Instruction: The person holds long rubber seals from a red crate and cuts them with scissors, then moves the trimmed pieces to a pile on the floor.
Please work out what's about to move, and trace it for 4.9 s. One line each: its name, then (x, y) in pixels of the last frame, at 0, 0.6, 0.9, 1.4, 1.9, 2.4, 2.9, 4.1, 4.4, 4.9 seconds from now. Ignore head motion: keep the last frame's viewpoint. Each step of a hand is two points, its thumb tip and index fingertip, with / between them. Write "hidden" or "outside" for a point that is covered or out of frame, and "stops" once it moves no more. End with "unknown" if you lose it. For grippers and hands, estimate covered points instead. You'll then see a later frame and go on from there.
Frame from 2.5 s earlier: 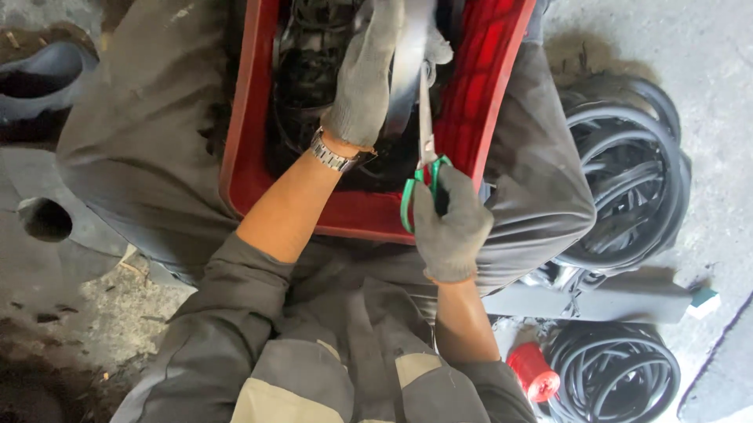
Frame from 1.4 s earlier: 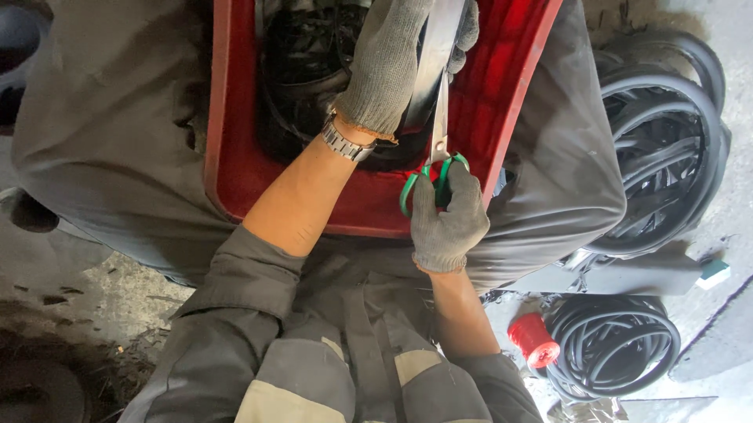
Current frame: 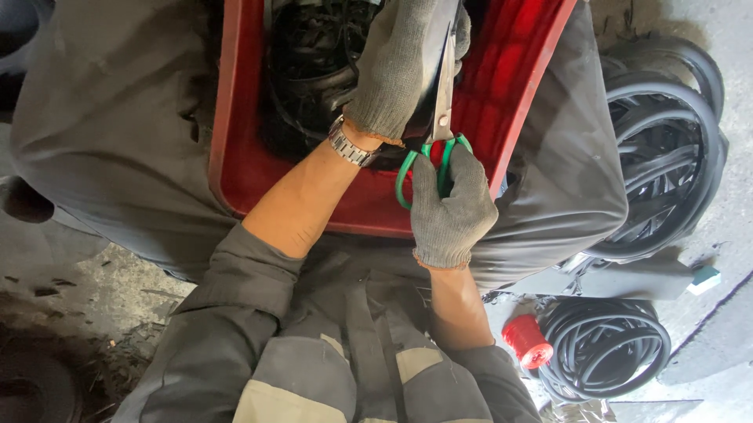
green-handled scissors: (442, 127) (438, 140) (436, 126) (438, 112) (443, 126) (438, 118) (444, 113) (439, 125) (444, 112) (451, 94)
left hand: outside/(458, 23) outside/(451, 22) (421, 22)/(436, 21) (407, 29)/(433, 21) (419, 15)/(452, 16) (416, 10)/(444, 21) (418, 5)/(449, 16) (417, 1)/(451, 24) (418, 5)/(448, 17) (427, 14)/(446, 8)
right hand: (423, 157)/(456, 143) (423, 164)/(453, 147) (416, 153)/(453, 136) (414, 140)/(453, 124) (422, 149)/(455, 131) (412, 145)/(451, 129) (423, 142)/(457, 124) (420, 152)/(448, 139) (423, 142)/(449, 130) (433, 125)/(454, 124)

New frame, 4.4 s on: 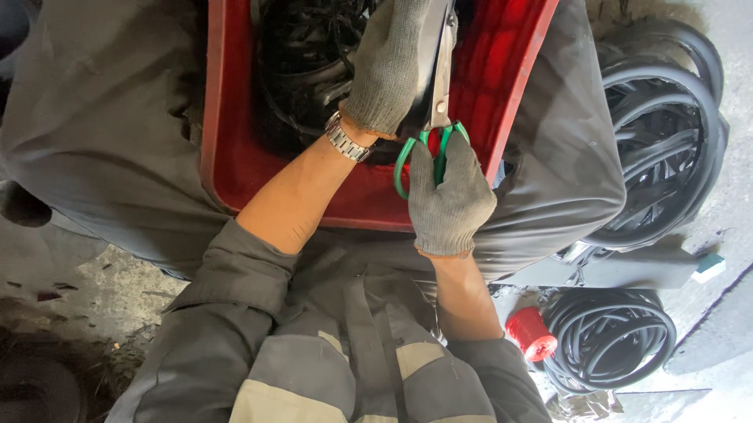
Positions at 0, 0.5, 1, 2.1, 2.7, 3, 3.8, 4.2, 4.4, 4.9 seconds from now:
green-handled scissors: (440, 112) (447, 93) (451, 96) (446, 95) (455, 81) (433, 140) (442, 115) (443, 139) (440, 137) (467, 81)
black rubber ring seal: (429, 47) (434, 44) (431, 50) (440, 43) (434, 50) (421, 54) (437, 49) (435, 56) (434, 58) (449, 54)
left hand: (411, 6)/(442, 18) (421, 15)/(440, 10) outside/(447, 0) (423, 9)/(451, 13) outside/(453, 20) outside/(442, 9) (432, 18)/(453, 10) outside/(456, 22) (431, 3)/(455, 15) (442, 5)/(476, 12)
right hand: (420, 141)/(445, 129) (429, 124)/(450, 123) (434, 129)/(454, 119) (424, 128)/(449, 123) (440, 114)/(454, 114) (420, 166)/(441, 152) (424, 147)/(445, 143) (429, 165)/(448, 156) (422, 163)/(446, 157) (447, 116)/(463, 114)

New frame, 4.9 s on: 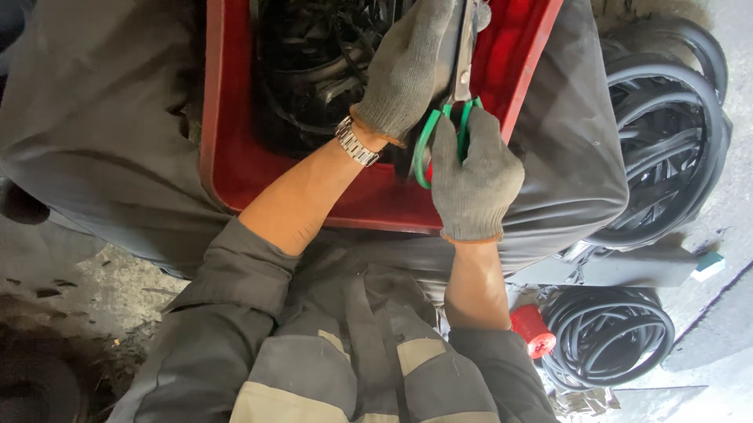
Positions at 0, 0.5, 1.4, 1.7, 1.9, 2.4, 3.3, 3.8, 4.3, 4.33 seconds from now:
green-handled scissors: (462, 85) (431, 143) (421, 122) (433, 108) (452, 85) (422, 124) (428, 125) (431, 115) (442, 94) (441, 96)
black rubber ring seal: (445, 59) (424, 61) (425, 40) (432, 41) (441, 45) (425, 46) (421, 56) (435, 45) (425, 58) (424, 58)
left hand: (438, 10)/(469, 19) outside outside/(431, 13) (421, 12)/(448, 15) (425, 10)/(454, 7) (418, 22)/(440, 13) outside/(446, 10) (421, 5)/(450, 15) stops
right hand: (443, 119)/(459, 117) (419, 167)/(439, 152) (400, 149)/(427, 137) (412, 136)/(438, 125) (429, 121)/(451, 112) (402, 150)/(430, 135) (411, 152)/(435, 143) (406, 144)/(436, 135) (422, 125)/(443, 127) (421, 127)/(443, 129)

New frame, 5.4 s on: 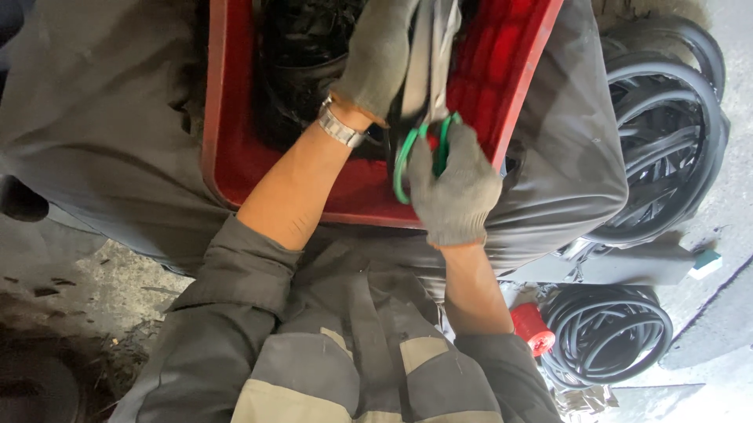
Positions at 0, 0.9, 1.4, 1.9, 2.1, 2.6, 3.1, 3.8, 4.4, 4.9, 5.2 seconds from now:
green-handled scissors: (438, 108) (417, 131) (442, 100) (417, 139) (431, 112) (459, 127) (459, 99) (524, 129) (677, 271) (628, 295) (602, 292)
black rubber ring seal: (418, 65) (446, 71) hidden (459, 68) hidden hidden hidden hidden (549, 374) (582, 234) (560, 219)
left hand: (419, 7)/outside outside/(438, 7) (418, 11)/(452, 5) (396, 5)/outside (409, 8)/(449, 9) (446, 16)/(480, 2) (432, 7)/(462, 9) outside outside (372, 46)/(377, 45) (398, 102)/(393, 88)
right hand: (421, 137)/(442, 128) (396, 160)/(421, 154) (417, 132)/(441, 130) (399, 165)/(422, 150) (409, 140)/(434, 135) (446, 156)/(460, 142) (443, 131)/(461, 125) (475, 137)/(509, 142) (579, 231)/(573, 222) (596, 261)/(586, 262) (579, 255)/(570, 258)

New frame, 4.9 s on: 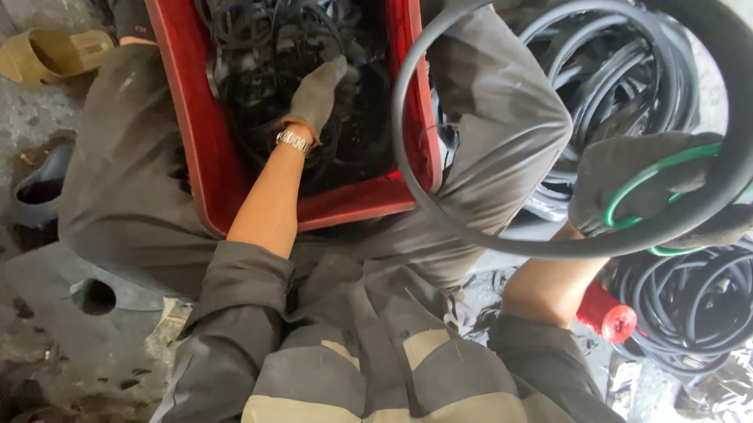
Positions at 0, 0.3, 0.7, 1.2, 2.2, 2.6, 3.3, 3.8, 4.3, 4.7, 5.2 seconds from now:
green-handled scissors: (700, 188) (675, 205) (661, 224) (658, 249) (653, 300) outside outside outside (483, 69) (476, 24) (597, 7)
black rubber ring seal: (573, 112) (557, 121) (534, 125) (700, 199) (742, 258) stops
black rubber ring seal: (594, 88) (594, 88) (594, 88) (594, 88) (594, 88) outside outside outside (388, 24) (384, 24) (453, 22)
left hand: (337, 63)/(345, 68) (373, 96)/(370, 95) (369, 137)/(391, 124) (277, 66)/(289, 54) (421, 36)/(434, 33) (440, 45)/(444, 40) (459, 16)/(451, 15) outside/(429, 8) outside outside (331, 12)/(337, 6)
right hand: (642, 170)/(635, 178) (626, 178)/(621, 187) (608, 199)/(602, 207) outside (652, 282)/(640, 284) (738, 224)/(717, 243) outside outside (425, 108)/(473, 95) (424, 68)/(450, 37) (544, 41)/(540, 22)

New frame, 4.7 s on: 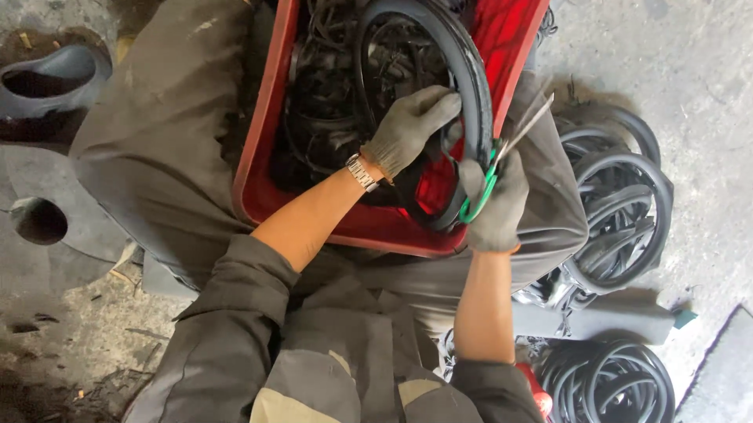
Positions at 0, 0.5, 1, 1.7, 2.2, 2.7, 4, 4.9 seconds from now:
green-handled scissors: (504, 150) (578, 170) (573, 164) (553, 152) (560, 147) (525, 148) (555, 148) (507, 142)
black rubber ring seal: (424, 112) (467, 127) (472, 128) (462, 148) (470, 151) (448, 150) (449, 146) (414, 147)
left hand: (453, 101)/(463, 107) (379, 82)/(384, 79) (354, 73)/(336, 86) (419, 217)/(430, 214) (399, 142)/(395, 137) unknown
right hand: (460, 165)/(480, 149) (541, 177)/(539, 162) (537, 171)/(541, 156) (522, 156)/(523, 146) (528, 156)/(525, 150) (501, 155)/(497, 149) (517, 174)/(511, 161) (476, 148)/(467, 146)

